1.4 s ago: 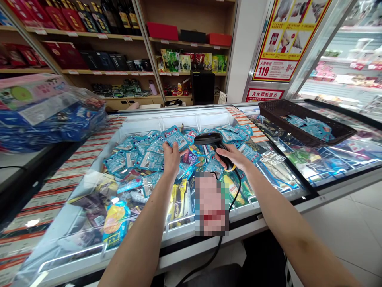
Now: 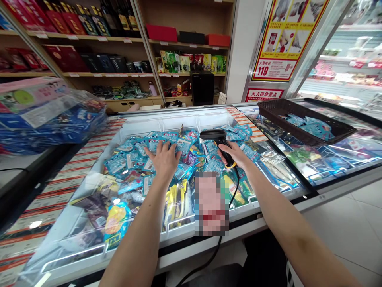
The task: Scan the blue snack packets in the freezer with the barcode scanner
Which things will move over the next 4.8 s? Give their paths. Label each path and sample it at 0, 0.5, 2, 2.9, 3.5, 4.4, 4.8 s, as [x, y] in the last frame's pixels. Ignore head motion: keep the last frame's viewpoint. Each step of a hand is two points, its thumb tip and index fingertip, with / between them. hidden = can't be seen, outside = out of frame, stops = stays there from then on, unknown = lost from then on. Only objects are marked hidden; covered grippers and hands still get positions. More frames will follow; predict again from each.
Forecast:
blue snack packet: hidden [196, 157] [185, 141] [186, 141] [170, 134] [159, 152] hidden
left hand: [179, 150]/[178, 143] [203, 155]/[202, 156] [182, 144]/[175, 144] [183, 144]/[176, 143] [171, 140]/[163, 136] [198, 158]/[201, 150] [189, 153]/[189, 147]

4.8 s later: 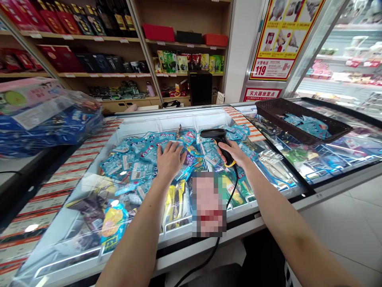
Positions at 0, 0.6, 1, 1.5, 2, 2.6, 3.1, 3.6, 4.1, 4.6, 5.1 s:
black and yellow barcode scanner: [220, 140] [221, 140] [222, 138] [227, 136] [227, 134] [226, 137] [220, 140] [217, 143] [216, 144] [220, 140] [223, 139]
blue snack packet: hidden hidden hidden hidden hidden [193, 148] [179, 143] [179, 143] [179, 143] [177, 144] [165, 143]
left hand: [186, 154]/[187, 148] [173, 152]/[175, 145] [176, 152]/[182, 146] [192, 147]/[195, 141] [205, 140]/[203, 132] [199, 150]/[188, 146] [174, 143]/[170, 139] [176, 144]/[170, 136] [176, 143]/[171, 138] [177, 143]/[170, 138] [165, 147]/[152, 135]
right hand: [219, 144]/[221, 150] [220, 143]/[220, 147] [221, 140]/[222, 145] [225, 137]/[225, 145] [225, 136]/[226, 143] [223, 138]/[225, 146] [221, 144]/[223, 151] [218, 148]/[219, 152] [217, 150]/[218, 154] [220, 144]/[222, 150] [221, 141]/[222, 144]

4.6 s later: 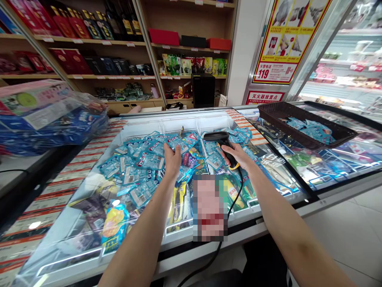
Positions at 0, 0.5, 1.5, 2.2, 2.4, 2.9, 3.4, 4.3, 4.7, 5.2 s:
black and yellow barcode scanner: [223, 143] [226, 142] [225, 142] [238, 141] [239, 140] [233, 145] [232, 145] [229, 147] [235, 140] [242, 134]
blue snack packet: [179, 146] [168, 145] [170, 148] hidden hidden hidden hidden hidden hidden hidden
blue snack packet: hidden hidden [206, 154] [204, 149] [202, 145] [197, 141] [195, 140] [195, 141] [191, 143] [190, 145]
left hand: [180, 145]/[173, 139] [168, 149]/[155, 137] [214, 158]/[209, 154] [208, 154]/[200, 143] [203, 150]/[198, 143] [199, 145]/[192, 142] [198, 145]/[191, 143] [198, 145]/[190, 143] [191, 146]/[186, 139] [198, 147]/[196, 140]
right hand: [222, 147]/[224, 153] [224, 144]/[224, 147] [224, 145]/[225, 150] [236, 142]/[235, 147] [239, 143]/[236, 148] [233, 148]/[235, 154] [232, 149]/[233, 154] [230, 152]/[227, 154] [235, 141]/[233, 145] [241, 135]/[237, 136]

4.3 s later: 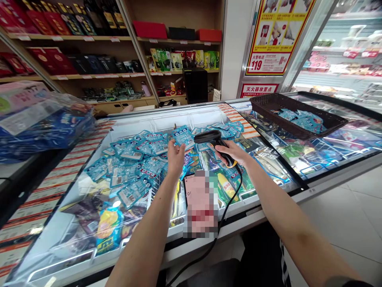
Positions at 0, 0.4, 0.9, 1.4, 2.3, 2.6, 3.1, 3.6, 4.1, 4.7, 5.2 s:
black and yellow barcode scanner: [215, 143] [223, 135] [230, 128] [226, 131] [220, 136] stops
blue snack packet: [184, 138] [180, 140] [179, 143] [178, 146] hidden hidden hidden hidden hidden hidden hidden
blue snack packet: hidden hidden hidden [216, 141] [182, 133] [182, 133] [182, 133] [169, 132] [165, 141] [161, 153] [161, 153]
left hand: [186, 143]/[179, 140] [179, 144]/[174, 137] [186, 145]/[184, 137] [219, 149]/[212, 142] [185, 138]/[180, 140] [185, 138]/[181, 139] [187, 138]/[181, 139] [174, 137]/[173, 136] [168, 143]/[153, 132] [202, 150]/[199, 143] [199, 151]/[193, 140]
right hand: [216, 148]/[215, 149] [222, 136]/[221, 140] [229, 129]/[225, 131] [226, 132]/[222, 134] [219, 137]/[217, 141] [217, 139]/[218, 147] stops

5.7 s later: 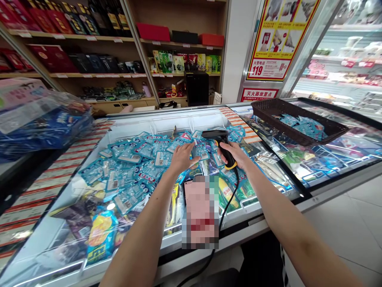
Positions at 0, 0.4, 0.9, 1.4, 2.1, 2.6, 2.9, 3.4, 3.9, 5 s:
black and yellow barcode scanner: [222, 142] [222, 142] [221, 142] [219, 145] [218, 145] [230, 137] stops
blue snack packet: [195, 151] [195, 151] [188, 146] [182, 143] [182, 143] [173, 144] [172, 143] [170, 143] [170, 143] hidden
left hand: [199, 157]/[196, 143] [198, 156]/[195, 143] [190, 151]/[185, 139] [183, 146]/[175, 136] [183, 146]/[175, 136] [176, 147]/[174, 138] [189, 151]/[190, 148] [207, 153]/[207, 149] [213, 160]/[215, 159] [192, 145]/[184, 144]
right hand: [220, 144]/[220, 150] [221, 144]/[220, 149] [220, 145]/[221, 149] [219, 148]/[220, 152] [218, 149]/[220, 154] [229, 138]/[227, 142] [229, 137]/[228, 142] [229, 137]/[229, 142] [230, 136]/[230, 140] [228, 139]/[227, 143]

